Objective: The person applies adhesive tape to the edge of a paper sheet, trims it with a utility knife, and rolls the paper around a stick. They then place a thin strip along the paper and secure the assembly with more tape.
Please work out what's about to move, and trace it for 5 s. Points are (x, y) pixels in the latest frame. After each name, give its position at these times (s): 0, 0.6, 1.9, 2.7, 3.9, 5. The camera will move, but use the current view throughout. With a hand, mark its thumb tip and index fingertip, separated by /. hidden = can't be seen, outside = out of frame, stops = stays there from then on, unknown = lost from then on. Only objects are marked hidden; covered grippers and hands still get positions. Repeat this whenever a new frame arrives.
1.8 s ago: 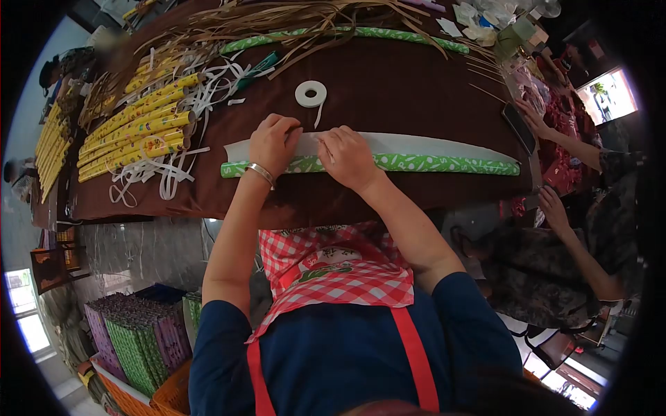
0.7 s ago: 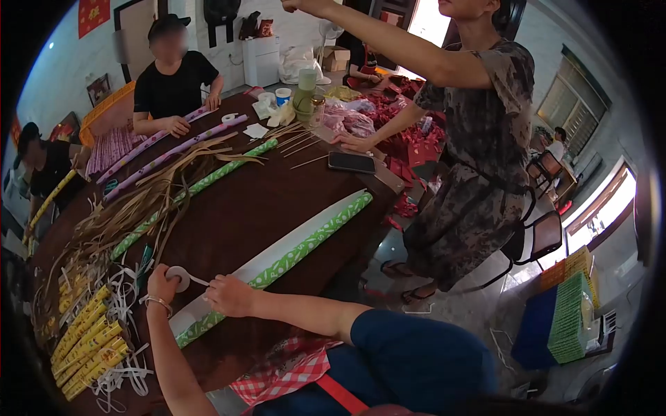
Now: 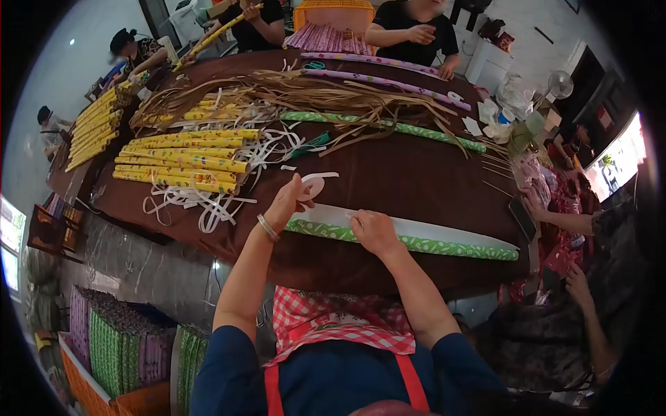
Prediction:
green patterned paper tube with white flap: (404, 238) (405, 244) (392, 241) (392, 241) (375, 238) (374, 238)
white tape roll: (310, 186) (296, 229) (299, 222) (289, 226) (265, 223) (257, 215)
short white tape backing strip: hidden (369, 237) (343, 206) (368, 211) stops
left hand: (300, 178)/(310, 191) (292, 219)/(305, 219) (291, 213)/(305, 209) (283, 221)/(292, 228) (271, 231)/(262, 227) (267, 221)/(253, 217)
right hand: (353, 219)/(357, 221) (359, 229)/(364, 231) (314, 245)/(312, 222) (331, 221)/(329, 206) (321, 223)/(322, 223) (320, 221)/(322, 222)

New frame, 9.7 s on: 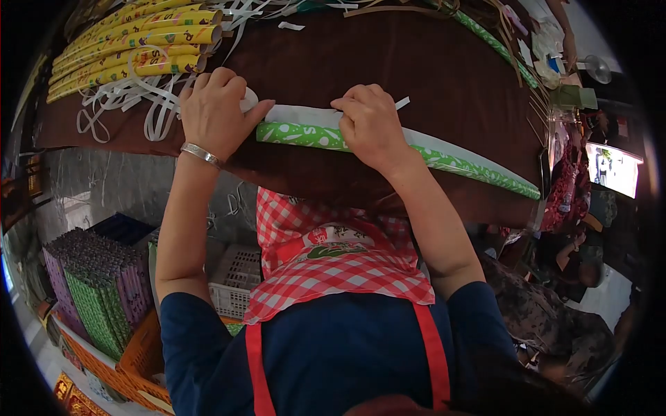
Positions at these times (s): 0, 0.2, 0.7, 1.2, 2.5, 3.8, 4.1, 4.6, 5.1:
white tape roll: (248, 100) (244, 101) (233, 107) (233, 107) (233, 107) (233, 107) (233, 109) (238, 105) hidden
left hand: (257, 104)/(238, 98) (254, 109)/(235, 102) (306, 109)/(307, 101) (315, 111)/(316, 109) (315, 107)/(321, 106) (262, 65)/(258, 58) (231, 133)/(226, 110) (236, 117)/(239, 88) (241, 104)/(224, 104)
right hand: (348, 116)/(336, 107) (347, 114)/(337, 106) (349, 112)/(342, 108) (348, 110)/(342, 107) (352, 107)/(346, 100) (351, 104)/(343, 99) (346, 110)/(338, 103) (317, 134)/(324, 109) (317, 135)/(326, 106)

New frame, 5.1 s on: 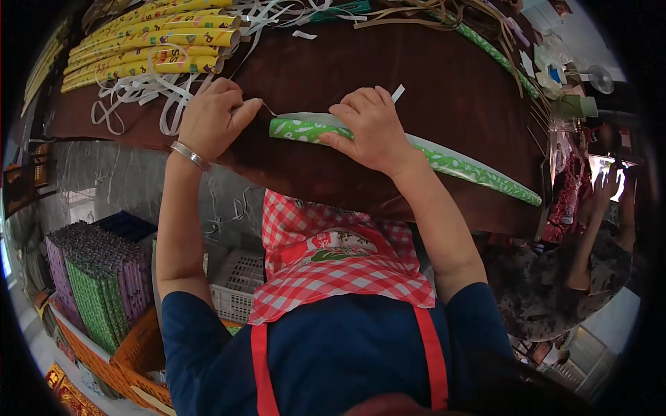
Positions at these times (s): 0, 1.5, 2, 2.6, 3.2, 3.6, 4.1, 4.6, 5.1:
green patterned paper tube with white flap: (413, 151) (376, 136) (376, 136) (376, 136) (370, 136) (369, 133) (370, 135) (374, 143) (369, 140)
teal utility knife: (338, 11) (326, 12) (394, 3) (342, 61) (333, 78) (329, 74) (323, 71) (330, 79) (333, 74)
left hand: (256, 105)/(239, 104) (263, 101)/(262, 96) (270, 107)/(254, 106) (268, 111)/(252, 113) (267, 108)/(254, 110) (268, 108)/(255, 109) (273, 114)/(263, 115) (294, 146)/(280, 128) (291, 144)/(282, 117)
right hand: (327, 138)/(336, 111) (356, 14)/(341, 2) (419, 11)/outside (371, 52)/(361, 39) (366, 72)/(351, 59) (362, 63)/(344, 54) (348, 52)/(338, 49) (356, 60)/(347, 56) (356, 54)/(350, 51)

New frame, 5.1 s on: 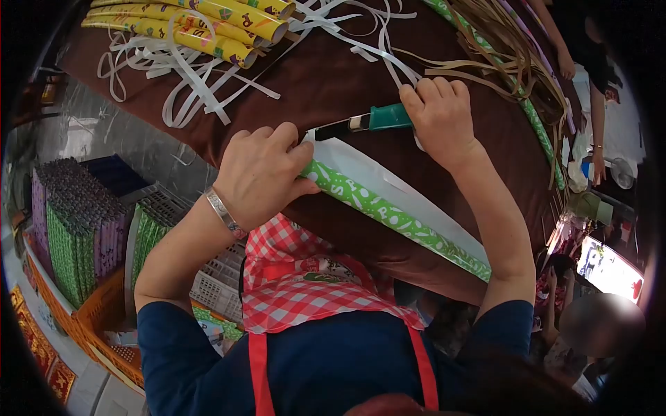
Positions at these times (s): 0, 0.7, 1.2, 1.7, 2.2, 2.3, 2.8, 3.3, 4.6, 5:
green patterned paper tube with white flap: (391, 206) (391, 203) (394, 201) (391, 201) (392, 200) (395, 204) (414, 206) (432, 228) (432, 243) (436, 250)
teal utility knife: (381, 119) (379, 118) (376, 111) (384, 111) (398, 80) (402, 88) (411, 81) stops
left hand: (308, 186)/(307, 153) (307, 179)/(306, 137) (312, 180)/(312, 140) (312, 177)/(313, 138) (308, 178)/(313, 138) (308, 176)/(311, 135) (267, 103)/(272, 86) (305, 57)/(310, 34) (301, 78)/(301, 69) (293, 142)/(297, 138)
right hand: (413, 100)/(409, 96) (415, 108)/(407, 99) (408, 93)/(405, 89) (413, 90)/(412, 91) (411, 103)/(428, 80) (412, 117)/(433, 90) (396, 228)/(415, 218) (393, 226)/(414, 217) (393, 241)/(411, 229) (394, 241)/(411, 228)

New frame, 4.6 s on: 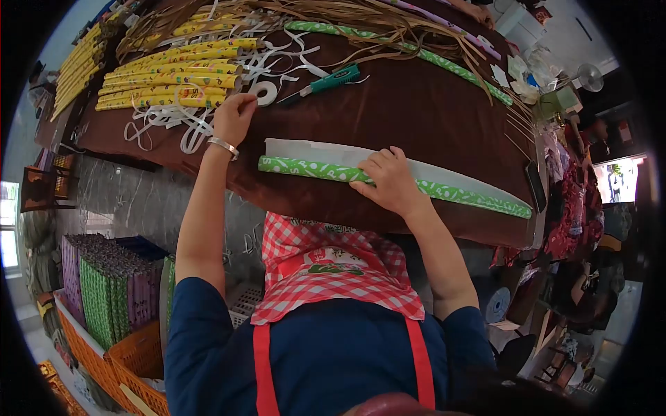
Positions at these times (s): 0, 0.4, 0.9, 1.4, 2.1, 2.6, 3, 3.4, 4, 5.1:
green patterned paper tube with white flap: (393, 179) (392, 176) (421, 179) (423, 180) (424, 179) (424, 180) (428, 179) (419, 177) (421, 165) (378, 162)
left hand: (256, 103)/(256, 99) (263, 141)/(267, 141) (301, 157)/(298, 144) (313, 135)/(310, 126) (308, 134)/(306, 132) (308, 137)/(305, 134) (324, 146)/(322, 132) (329, 178)/(335, 159) (282, 148)/(285, 134) (324, 164)/(326, 153)
right hand: (356, 184)/(364, 168) (355, 183)/(364, 168) (356, 183)/(363, 167) (356, 183)/(362, 168) (356, 183)/(363, 168) (354, 183)/(362, 168) (354, 182)/(365, 169) (357, 182)/(368, 169) (455, 188)/(461, 178) (462, 189)/(465, 179)

